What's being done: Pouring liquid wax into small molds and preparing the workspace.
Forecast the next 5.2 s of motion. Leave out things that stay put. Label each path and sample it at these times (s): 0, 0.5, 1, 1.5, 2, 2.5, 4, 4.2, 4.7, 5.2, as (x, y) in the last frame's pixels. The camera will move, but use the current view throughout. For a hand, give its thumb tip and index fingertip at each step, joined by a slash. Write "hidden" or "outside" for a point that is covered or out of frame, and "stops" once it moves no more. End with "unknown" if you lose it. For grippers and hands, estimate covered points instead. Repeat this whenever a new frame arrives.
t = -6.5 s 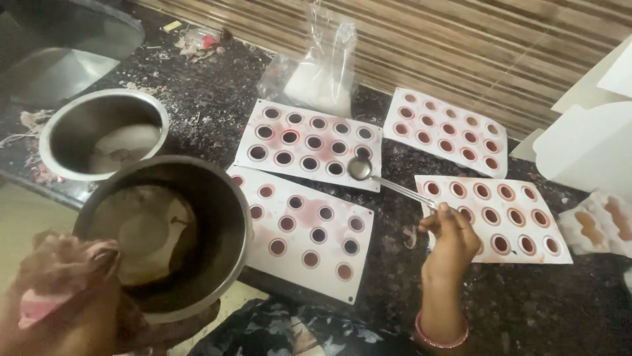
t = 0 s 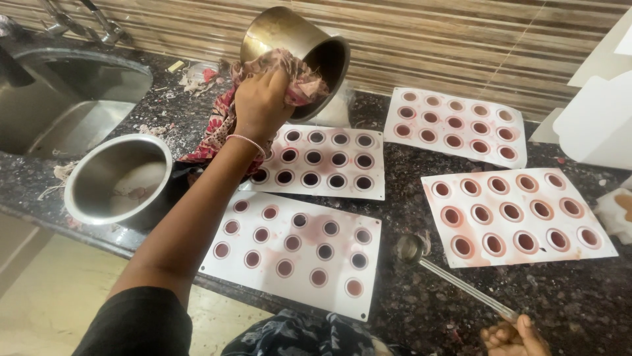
steel wax pot: (296, 61) (297, 55) (268, 26) (157, 32) hidden hidden outside outside outside outside
pink patterned cloth: (252, 99) (252, 95) (242, 105) (148, 135) hidden hidden outside outside outside outside
small steel ladle: hidden hidden (453, 267) (445, 254) (442, 260) (473, 299) outside outside outside outside
left hand: (290, 98)/(283, 85) (288, 91)/(283, 83) (250, 32)/(221, 19) outside unknown

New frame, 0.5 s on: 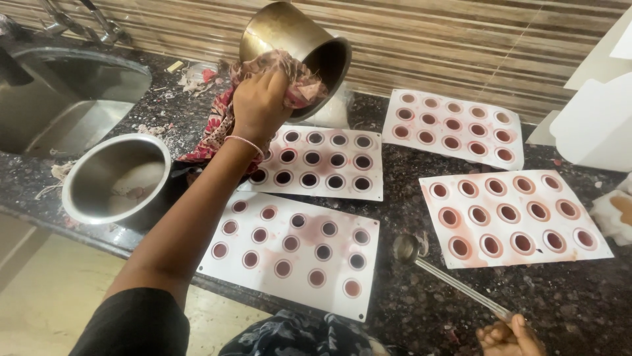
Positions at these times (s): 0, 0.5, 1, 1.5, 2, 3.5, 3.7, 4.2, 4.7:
steel wax pot: (296, 59) (268, 31) (158, 37) hidden hidden outside outside outside outside
pink patterned cloth: (252, 99) (242, 108) (149, 139) hidden hidden outside outside outside outside
small steel ladle: hidden (452, 269) (444, 256) (441, 262) (473, 301) outside outside outside outside
left hand: (288, 95)/(282, 87) (250, 37)/(221, 23) outside/(15, 4) unknown

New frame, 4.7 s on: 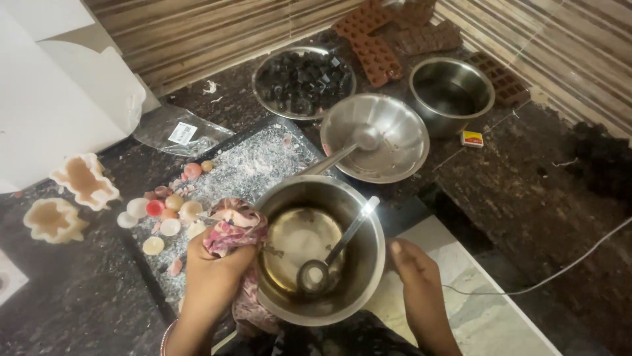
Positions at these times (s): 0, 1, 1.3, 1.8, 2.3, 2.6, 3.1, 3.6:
steel wax pot: (314, 249) (416, 200) (458, 201) (520, 143) (534, 135) (550, 127) stops
pink patterned cloth: (240, 247) (328, 195) (373, 182) (438, 175) (467, 185) (479, 187) (488, 188) (492, 197)
small steel ladle: (339, 245) (432, 207) (469, 215) (522, 160) (528, 139) (529, 114) hidden hidden
left hand: (253, 243)/(255, 234) (339, 195)/(345, 182) (381, 185)/(392, 171) (465, 140)/(474, 127) (483, 144)/(480, 133) (500, 150)/(490, 137) (517, 188)/(497, 155) (493, 188)/(488, 165)
right hand: (398, 246)/(380, 245) (480, 239)/(461, 239) (498, 261)/(483, 251) (536, 281)/(513, 277) (520, 313)/(498, 309) (514, 292)/(495, 288) (466, 235)/(478, 213) (494, 230)/(500, 220)

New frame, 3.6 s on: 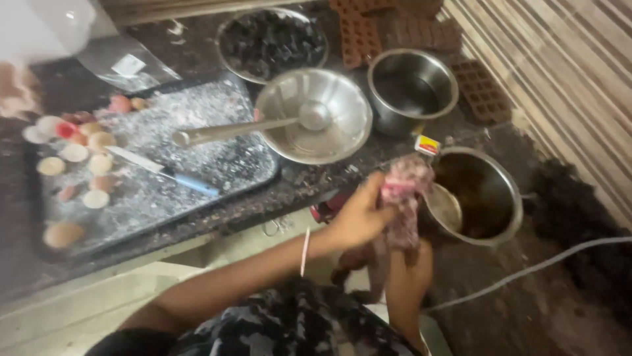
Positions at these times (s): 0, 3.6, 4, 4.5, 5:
blue-handled knife: (163, 171) (163, 171) (163, 171) (141, 207) (101, 284)
peach egg-shaped wax piece: (64, 234) (64, 234) (64, 234) (64, 234) (74, 259)
white round wax piece: (96, 199) (96, 199) (96, 199) (96, 199) (84, 244)
left hand: (392, 208)/(395, 184) (329, 277)/(324, 268) (169, 301)/(170, 297) outside outside

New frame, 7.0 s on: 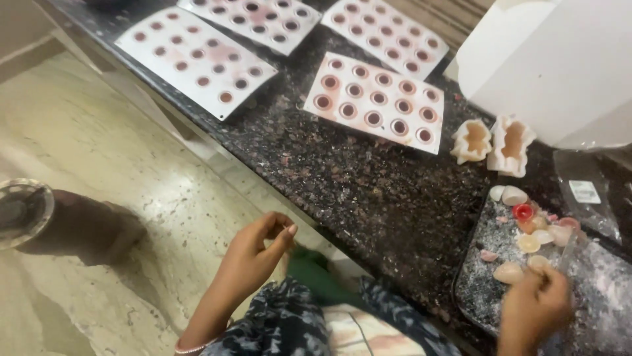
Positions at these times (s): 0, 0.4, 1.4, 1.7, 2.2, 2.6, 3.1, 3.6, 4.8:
blue-handled knife: (558, 272) (566, 297) stops
left hand: (293, 229)/(291, 230) (269, 149)/(269, 148) (312, 83)/(312, 89) (310, 86)/(311, 88) (309, 82)/(309, 86) (308, 81)/(308, 86) (306, 78)/(306, 82) (306, 76)/(308, 82) (284, 76)/(285, 80)
right hand: (533, 273)/(533, 272) (396, 168)/(398, 163) (449, 130)/(445, 135) (446, 139)/(441, 140) (446, 142)/(442, 143) (443, 145)/(439, 148) (438, 149)/(435, 151) (436, 151)/(432, 154) (362, 153)/(381, 138)

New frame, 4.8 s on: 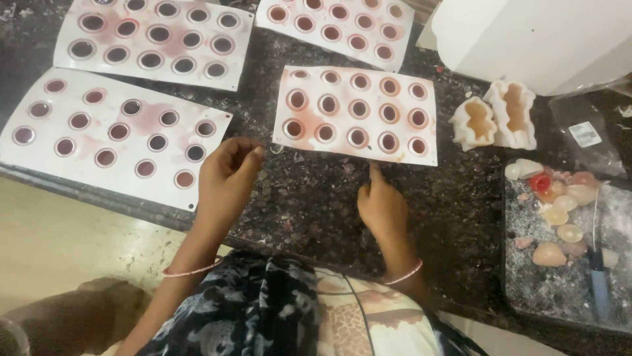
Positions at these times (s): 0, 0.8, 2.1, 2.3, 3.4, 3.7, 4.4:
left hand: (259, 151)/(259, 151) (268, 152)/(271, 153) (241, 147)/(247, 146) (242, 147)/(248, 146) (250, 150)/(255, 150) (253, 152)/(258, 154) (330, 198)/(327, 168)
right hand: (365, 188)/(376, 161) (348, 193)/(362, 166) (330, 176)/(334, 171) (332, 177)/(336, 172) (336, 171)/(349, 170) (337, 173)/(347, 170) (347, 181)/(353, 175)

